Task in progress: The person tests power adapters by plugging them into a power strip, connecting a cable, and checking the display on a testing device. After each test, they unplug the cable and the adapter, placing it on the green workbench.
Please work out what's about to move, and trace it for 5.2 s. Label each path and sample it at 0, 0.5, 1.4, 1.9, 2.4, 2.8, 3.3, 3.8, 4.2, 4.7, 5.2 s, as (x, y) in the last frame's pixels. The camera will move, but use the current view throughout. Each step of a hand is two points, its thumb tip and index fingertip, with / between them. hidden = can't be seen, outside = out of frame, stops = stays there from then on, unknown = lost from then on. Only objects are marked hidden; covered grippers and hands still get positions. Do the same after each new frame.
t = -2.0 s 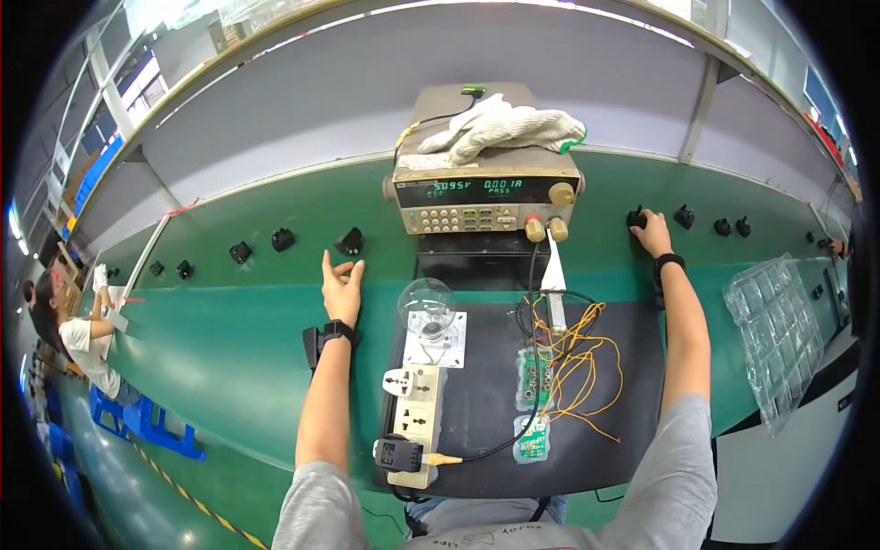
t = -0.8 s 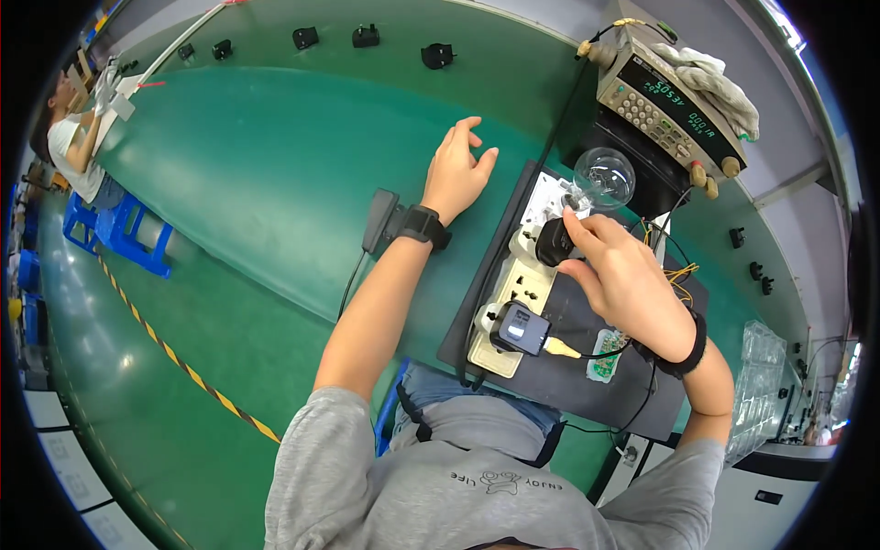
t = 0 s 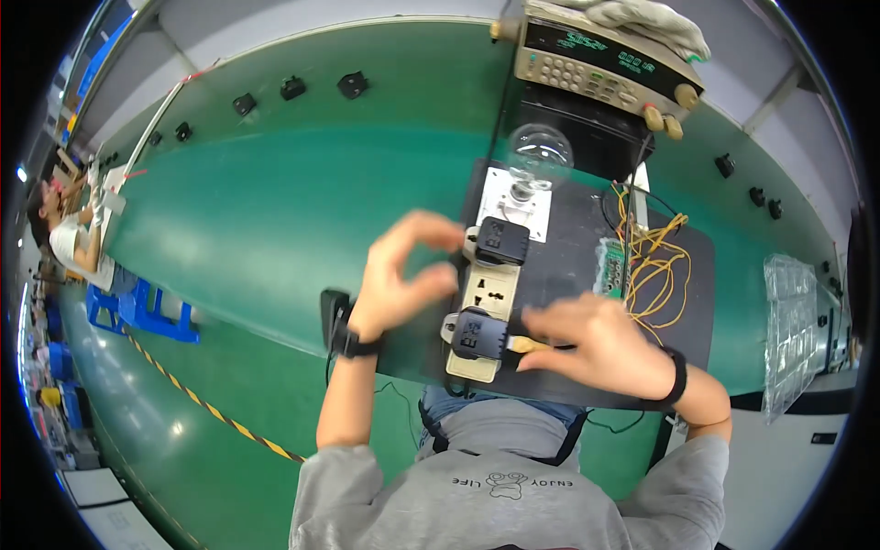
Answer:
black power adapter: (478, 335) (474, 343) (379, 151) (414, 95) (343, 93) stops
black power adapter: (502, 241) (502, 241) (502, 241) (502, 241) (502, 241) (502, 241) (502, 241) (502, 238) (496, 241) (407, 138) (436, 146)
black power adapter: (725, 165) (725, 165) (725, 165) (701, 157) (707, 178) (556, 315) (471, 335) stops
black test cable with yellow USB plug: (524, 344) (543, 255) (542, 255) (542, 255) (542, 255) (542, 255) (542, 255) (538, 252) (532, 347) (527, 348) (520, 346)
left hand: (459, 275)/(457, 230) (479, 369)/(485, 321) (387, 158)/(361, 141) (417, 116)/(383, 99) (406, 121)/(373, 111) (447, 163)/(425, 142) (453, 166)/(433, 152) (495, 257)/(507, 205) (498, 273)/(512, 223) (429, 149)/(408, 128) (451, 161)/(426, 137)
right hand: (534, 342)/(536, 309) (551, 268)/(552, 254) (617, 221)/(625, 207) (693, 166)/(711, 155) (708, 185)/(725, 164) (566, 341)/(574, 285) (491, 363)/(466, 317) (549, 264)/(556, 240) (546, 357)/(552, 341) (544, 363)/(546, 345) (532, 361)/(537, 338)

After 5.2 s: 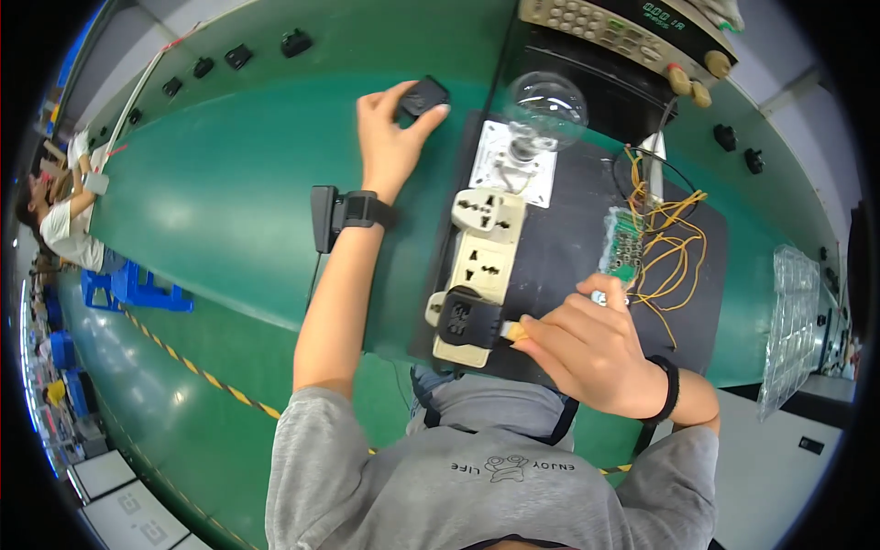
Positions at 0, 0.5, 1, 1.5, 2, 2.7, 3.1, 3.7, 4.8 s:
black power adapter: (424, 98) (393, 53) (232, 65) stops
black power adapter: (470, 320) (470, 320) (470, 320) (470, 320) (470, 320) (470, 320) (463, 322) (469, 328) (369, 65)
black power adapter: (725, 136) (714, 132) (699, 133) (711, 137) (506, 214) (494, 214) stops
black power adapter: (753, 161) (753, 161) (753, 161) (753, 161) (753, 161) (753, 161) (753, 161) (753, 161) (684, 112)
black test cable with yellow USB plug: (516, 331) (519, 333) (519, 333) (519, 333) (519, 333) (519, 333) (558, 242) (545, 229) (545, 235)
left hand: (441, 114)/(414, 89) (407, 63)/(376, 52) (399, 58)/(365, 44) (390, 99)/(364, 82) (419, 122)/(391, 98) (434, 182)/(435, 182) (467, 363)/(478, 300) (469, 364)/(478, 306) (378, 79)/(349, 69)
right hand: (528, 346)/(534, 322) (703, 143)/(724, 137) (697, 147)/(706, 128) (705, 156)/(735, 121) (523, 242)/(512, 179) (518, 266)/(521, 198) (576, 265)/(579, 256) (559, 247)/(561, 235) (672, 124)/(691, 109)

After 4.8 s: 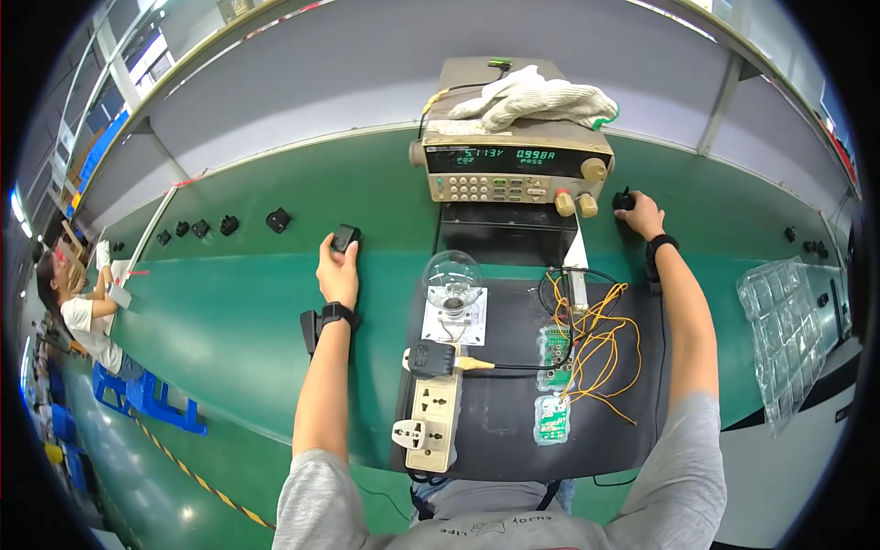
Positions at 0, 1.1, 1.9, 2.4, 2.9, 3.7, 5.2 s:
black power adapter: (345, 238) (273, 252) stops
black power adapter: (432, 359) (432, 359) (412, 363) (336, 303) (368, 280) (295, 231) (295, 231)
black power adapter: (624, 201) (428, 432) (428, 433) (428, 433) (428, 433) (428, 433) (427, 423)
black test cable with yellow USB plug: (472, 363) (472, 363) (471, 362) (481, 431) (469, 440) (467, 434) (471, 421)
left hand: (355, 246)/(333, 238) (377, 276)/(355, 260) (436, 387)/(445, 343) (370, 299)/(354, 253) (396, 268)/(375, 251) (366, 227)/(332, 212) (446, 436)/(433, 404)
right hand: (615, 218)/(631, 195) (435, 458)/(416, 430) (479, 374)/(486, 361) (494, 442)/(497, 424) (483, 454)/(483, 434) (508, 422)/(514, 395) (496, 427)/(503, 420)

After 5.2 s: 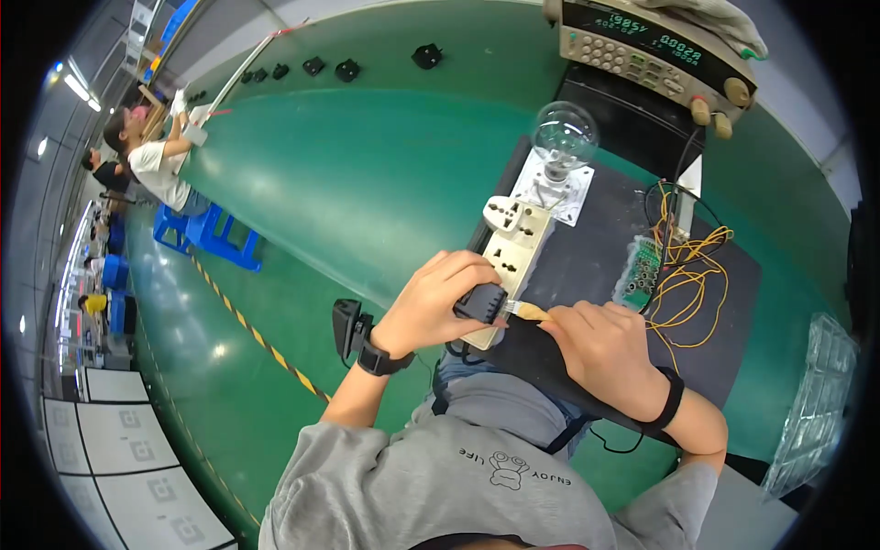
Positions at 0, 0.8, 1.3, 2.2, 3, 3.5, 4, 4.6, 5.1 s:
black power adapter: (481, 301) (477, 305) (470, 313) (473, 311) (471, 311) (472, 311) (473, 310) (474, 311) (456, 301)
black test cable with yellow USB plug: (529, 312) (511, 321) (503, 328) (506, 326) (504, 328) (505, 323) stops
left hand: (496, 322)/(496, 281) (492, 323)/(489, 287) (483, 322)/(484, 294) (486, 324)/(483, 292) (482, 323)/(485, 292) (486, 323)/(486, 292) (485, 321)/(487, 292) (484, 323)/(488, 293) (476, 323)/(465, 287)
right hand: (552, 331)/(562, 324) (525, 339)/(544, 350) (517, 349)/(531, 342) (520, 349)/(540, 352) (513, 355)/(531, 336) (518, 345)/(532, 336) (518, 344)/(532, 335) (519, 346)/(532, 335) (534, 341)/(540, 336)

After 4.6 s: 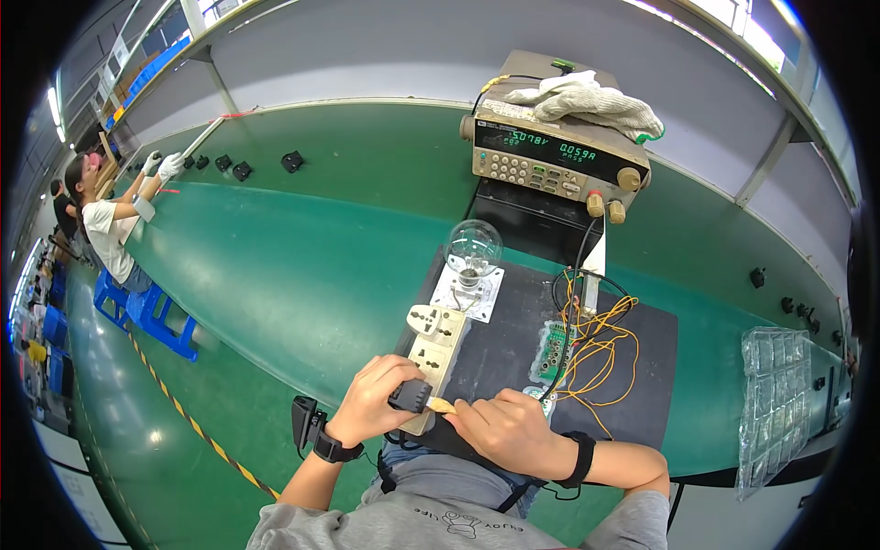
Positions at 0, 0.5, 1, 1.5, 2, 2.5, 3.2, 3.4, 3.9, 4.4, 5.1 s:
black power adapter: (410, 395) (377, 383) (337, 206) (356, 138) stops
black test cable with yellow USB plug: (440, 404) (438, 400) (420, 392) (460, 408) stops
left hand: (420, 404)/(421, 378) (413, 405)/(400, 375) (386, 223)/(369, 211) (358, 181)/(329, 173) (348, 189)/(329, 181) (359, 199)/(343, 202) (369, 202)/(351, 202) (363, 199)/(350, 205) (367, 198)/(352, 211) (389, 202)/(385, 214) (399, 199)/(398, 212)
right hand: (453, 420)/(464, 410) (467, 417)/(472, 411) (457, 419)/(459, 406) (514, 442)/(525, 434) (633, 536)/(631, 508) outside outside/(702, 527) outside/(705, 518) (724, 523)/(720, 491) (640, 412)/(629, 395) (583, 340)/(565, 309)

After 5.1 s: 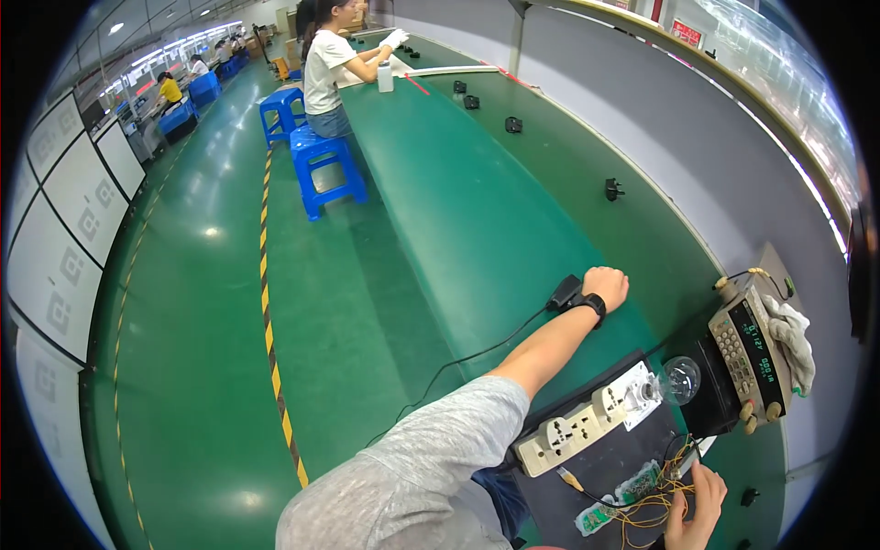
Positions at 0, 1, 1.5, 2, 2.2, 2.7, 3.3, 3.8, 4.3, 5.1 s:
black power adapter: (749, 496) (749, 496) (749, 496) (742, 466) (747, 470) (752, 476) (686, 473) (640, 424) (625, 415) (624, 405)
left hand: (626, 280)/(615, 287) (617, 292)/(610, 293) (611, 281)/(599, 282) (606, 298)/(596, 301) (624, 297)/(614, 299) (628, 300)/(620, 304) (626, 313)/(605, 314) (627, 315)/(604, 317) stops
right hand: (685, 493)/(696, 466) (676, 525)/(683, 528) (718, 513)/(719, 522) (736, 459)/(743, 460) (740, 466)/(753, 471) (738, 458)/(747, 456) (680, 459)/(725, 433) (638, 428)/(663, 392) (622, 434)/(645, 393) (608, 446)/(639, 418)

